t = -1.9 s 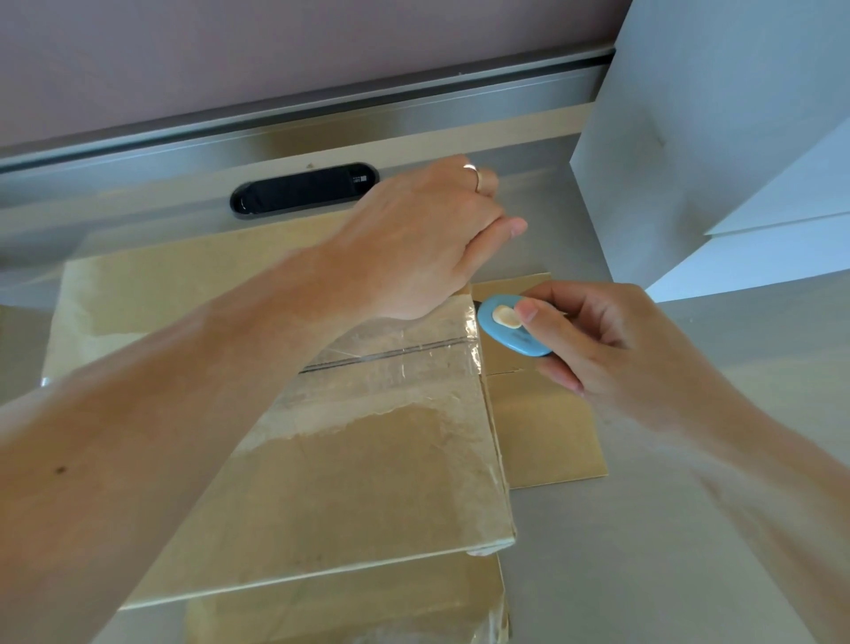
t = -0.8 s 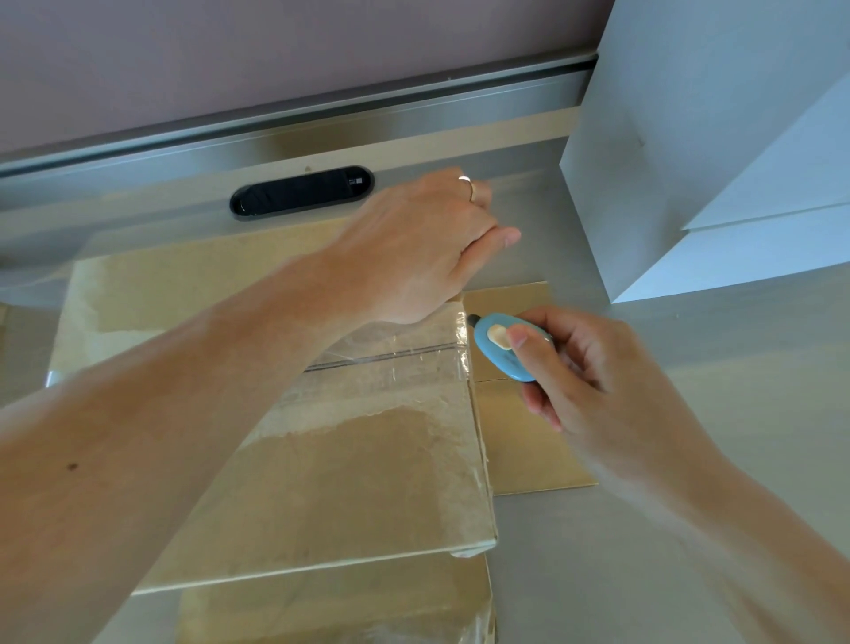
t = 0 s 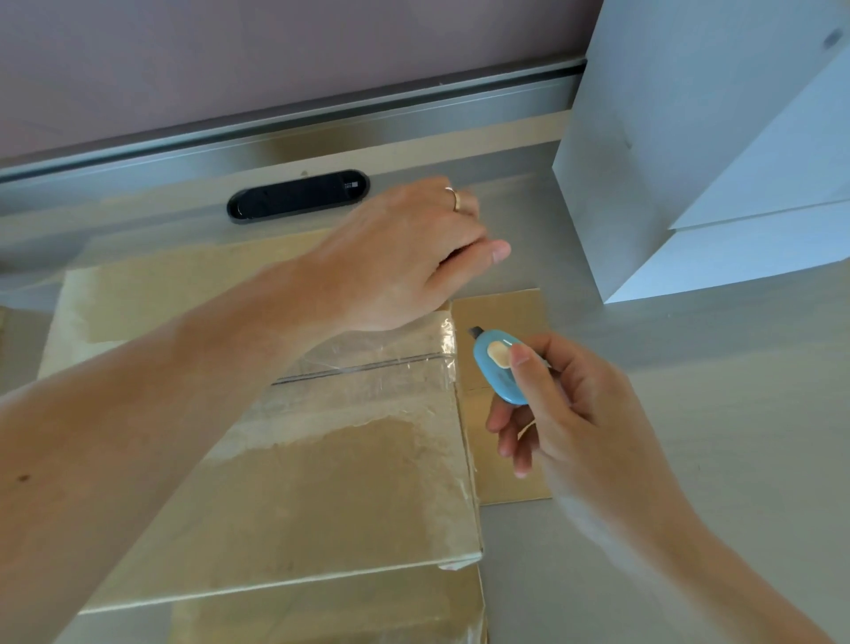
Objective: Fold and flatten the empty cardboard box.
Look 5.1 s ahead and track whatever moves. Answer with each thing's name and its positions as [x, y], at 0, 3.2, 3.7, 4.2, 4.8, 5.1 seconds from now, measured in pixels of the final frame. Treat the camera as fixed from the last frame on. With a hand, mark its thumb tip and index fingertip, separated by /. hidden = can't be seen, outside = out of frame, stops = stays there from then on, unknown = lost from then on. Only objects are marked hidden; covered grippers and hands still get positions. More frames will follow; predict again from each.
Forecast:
small blue box cutter: [505, 365] [493, 400] [482, 374] [497, 371] [528, 385] [505, 394]
right hand: [507, 342]/[493, 385] [485, 386]/[481, 388] [472, 359]/[474, 374] [494, 358]/[487, 368] [538, 367]/[517, 381] [502, 382]/[497, 390]

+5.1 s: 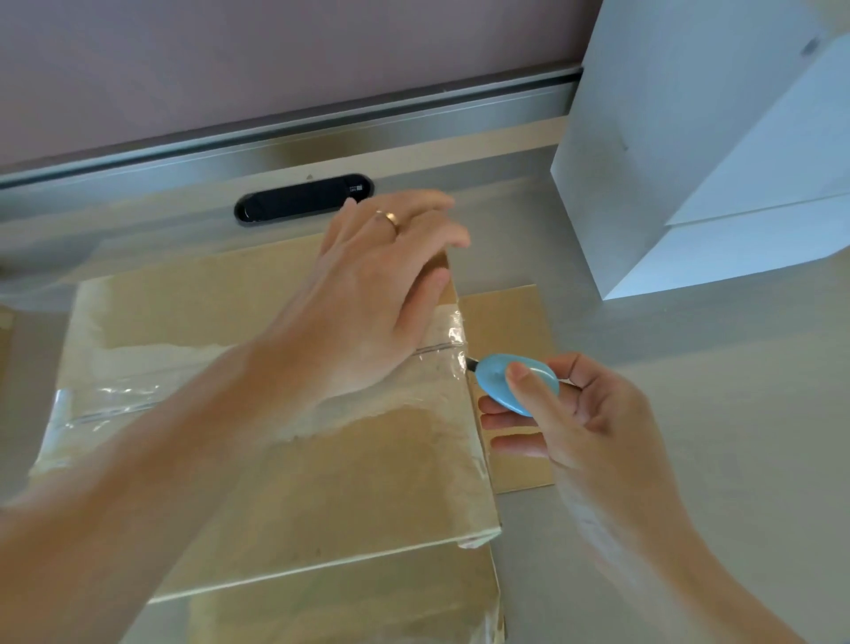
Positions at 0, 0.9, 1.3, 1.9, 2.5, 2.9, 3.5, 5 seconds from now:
small blue box cutter: [515, 382] [509, 363] [515, 361] [506, 348] [509, 348] [501, 344] [513, 362] [527, 403]
left hand: [432, 265]/[456, 239] [502, 246]/[466, 273] [504, 222]/[458, 268] [506, 233]/[460, 279] [509, 233]/[466, 276] [511, 232]/[474, 271] [517, 240]/[482, 271] [518, 237]/[479, 274]
right hand: [513, 370]/[507, 379] [504, 344]/[502, 358] [527, 337]/[508, 352] [522, 346]/[501, 341] [508, 340]/[500, 325] [496, 339]/[494, 322] [506, 361]/[493, 335] [515, 402]/[504, 378]

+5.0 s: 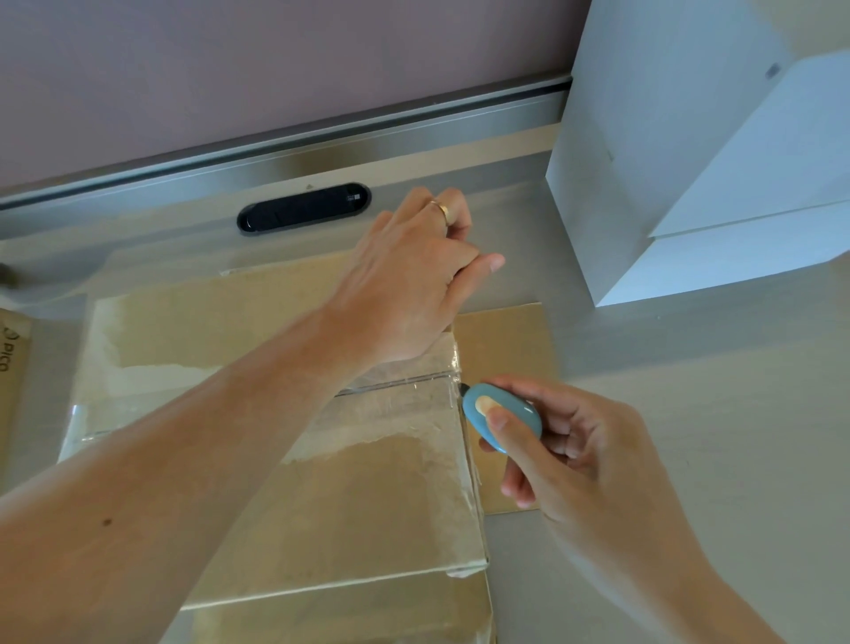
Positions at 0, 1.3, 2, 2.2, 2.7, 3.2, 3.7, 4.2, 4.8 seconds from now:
taped brown cardboard box: [268, 418] [267, 426] [253, 433] [257, 431] [273, 421] [255, 432] [245, 432] stops
small blue box cutter: [501, 416] outside [59, 443] [58, 440] [35, 433] [38, 459] [40, 463] [33, 485] [36, 473]
left hand: [497, 252]/[461, 288] outside/[14, 470] [61, 427]/[86, 451] [63, 421]/[86, 446] [64, 420]/[55, 450] [54, 451]/[56, 481] [49, 449]/[56, 487] [47, 467]/[52, 508] [50, 455]/[57, 492]
right hand: [490, 415]/[480, 391] [59, 382]/[74, 395] [20, 374]/[43, 401] [10, 361]/[67, 392] [3, 359]/[92, 379] outside/[78, 385] outside/[73, 373] outside/[71, 371] outside/[79, 370]

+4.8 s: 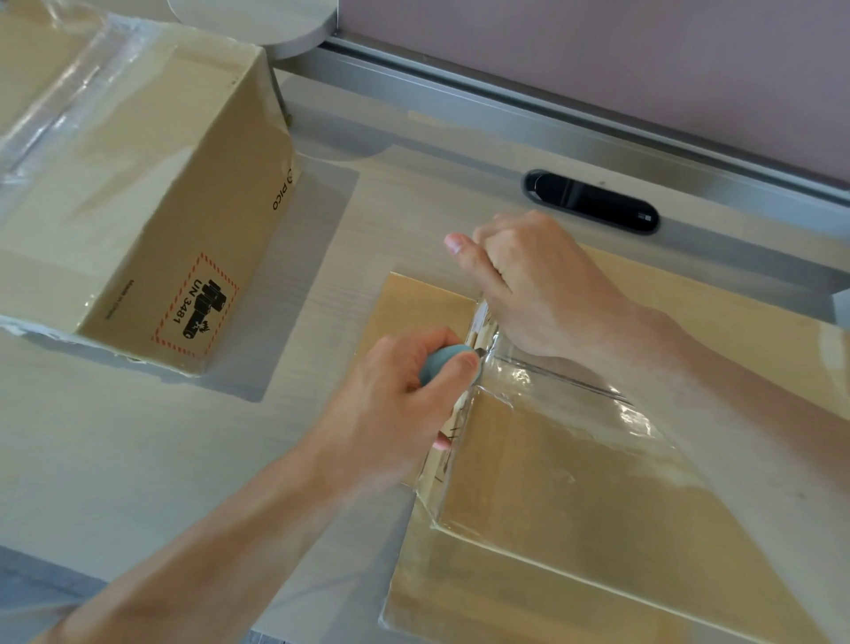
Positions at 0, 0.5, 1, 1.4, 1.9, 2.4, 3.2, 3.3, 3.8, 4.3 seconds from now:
taped brown cardboard box: [657, 432] [658, 431] [659, 435] [668, 440] [678, 437] [678, 437] [685, 433] [691, 437] [690, 435] [686, 441]
small blue box cutter: [448, 367] [435, 388] [436, 406] [432, 411] [515, 310] [822, 436] [848, 422] [849, 420] outside outside
left hand: [469, 356]/[465, 396] [459, 375]/[444, 417] [459, 393]/[445, 440] [438, 401]/[460, 421] [535, 297]/[538, 324] [830, 436]/[795, 418] outside/[814, 405] outside/[823, 406] outside outside
right hand: [453, 230]/[510, 286] [448, 236]/[507, 289] [444, 241]/[502, 295] [446, 219]/[504, 286] [709, 245]/[691, 249] outside outside outside outside outside

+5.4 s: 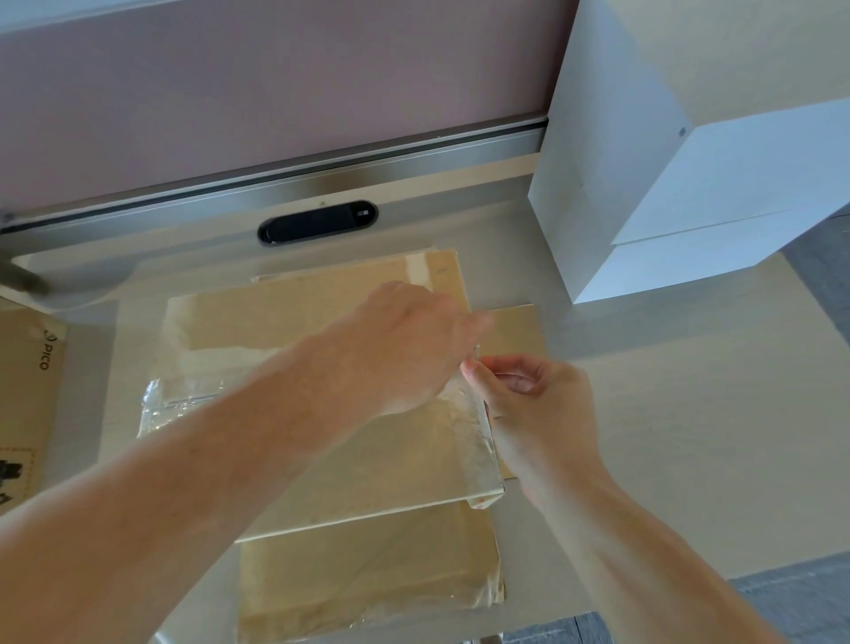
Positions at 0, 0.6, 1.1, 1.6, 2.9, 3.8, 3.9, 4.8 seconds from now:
taped brown cardboard box: [316, 392] [336, 394] [357, 385] [353, 386] [350, 391] [370, 367] [371, 366] [357, 389]
small blue box cutter: hidden [337, 371] [356, 349] [411, 356] [168, 417] [100, 381] [147, 364] [109, 372]
left hand: [463, 339]/[457, 337] [336, 370]/[334, 368] [373, 339]/[365, 336] [413, 338]/[415, 333] [169, 405]/[179, 406] [114, 381]/[129, 379] [168, 364]/[192, 350] [169, 363]/[174, 377]
right hand: [465, 357]/[471, 374] [484, 348]/[483, 360] [491, 343]/[499, 356] [502, 346]/[498, 360] [489, 350]/[486, 348] [504, 346]/[496, 348] [507, 345]/[496, 347] [204, 416]/[295, 393]

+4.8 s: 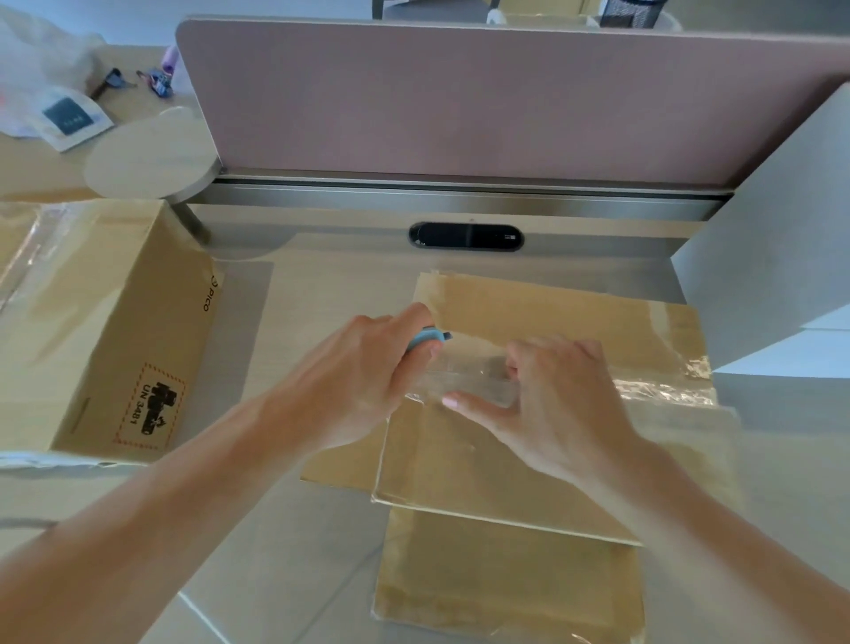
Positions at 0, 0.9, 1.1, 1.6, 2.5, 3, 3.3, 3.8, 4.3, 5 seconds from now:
taped brown cardboard box: [558, 405] [540, 396] [540, 396] [540, 410] [532, 417] [537, 445] [526, 434] [517, 396] [520, 396] [520, 404]
small blue box cutter: [425, 339] [410, 284] [581, 314] [836, 546] outside stops
left hand: [433, 341]/[424, 354] [390, 283]/[407, 294] [553, 319]/[553, 317] [664, 525]/[607, 362] [597, 534]/[605, 377] [497, 553]/[508, 521] [501, 481]/[487, 378] [480, 301]/[462, 217] [539, 336]/[464, 251] [365, 329]/[360, 315]
right hand: [447, 397]/[517, 395] [515, 378]/[542, 314] [578, 337]/[532, 355] [813, 524]/[795, 520] [813, 526]/[803, 537] [678, 547]/[648, 472] [607, 503]/[605, 390] [602, 313]/[624, 241] [548, 342]/[599, 258] [726, 369]/[712, 344]

